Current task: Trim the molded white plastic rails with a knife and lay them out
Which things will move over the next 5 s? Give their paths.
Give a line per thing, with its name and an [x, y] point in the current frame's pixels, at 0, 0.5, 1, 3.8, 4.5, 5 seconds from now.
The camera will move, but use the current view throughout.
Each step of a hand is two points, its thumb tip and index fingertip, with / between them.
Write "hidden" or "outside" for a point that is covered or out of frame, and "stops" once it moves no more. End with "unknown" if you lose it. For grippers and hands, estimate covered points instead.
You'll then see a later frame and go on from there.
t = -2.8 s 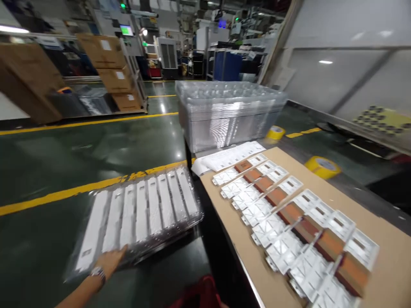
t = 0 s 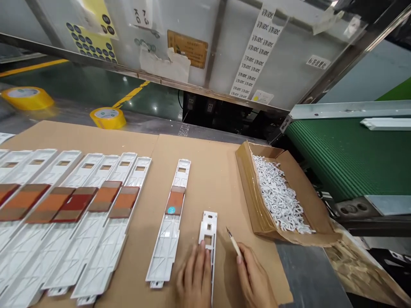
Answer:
cream-handled trimming knife: [236, 246] [226, 236] [223, 233] [224, 211] [218, 234] [218, 234]
left hand: [203, 273]/[210, 251] [208, 281]/[213, 256] unknown
right hand: [240, 257]/[234, 243] [231, 245]/[224, 231] [228, 239]/[221, 230] [224, 206]/[228, 211] [223, 236]/[221, 232] [223, 233]/[221, 232]

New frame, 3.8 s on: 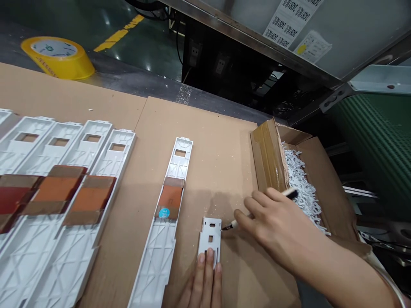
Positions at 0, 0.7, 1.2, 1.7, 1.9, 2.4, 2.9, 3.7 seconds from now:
cream-handled trimming knife: [240, 222] [227, 245] [228, 245] [227, 245] [227, 248] [228, 246] [227, 245] [227, 241]
right hand: [242, 216]/[246, 222] [236, 252]/[229, 239] [236, 250]/[230, 239] [237, 252]/[231, 239] [237, 253]/[228, 240] [237, 253]/[228, 240] [235, 252]/[229, 240] [235, 245]/[233, 237]

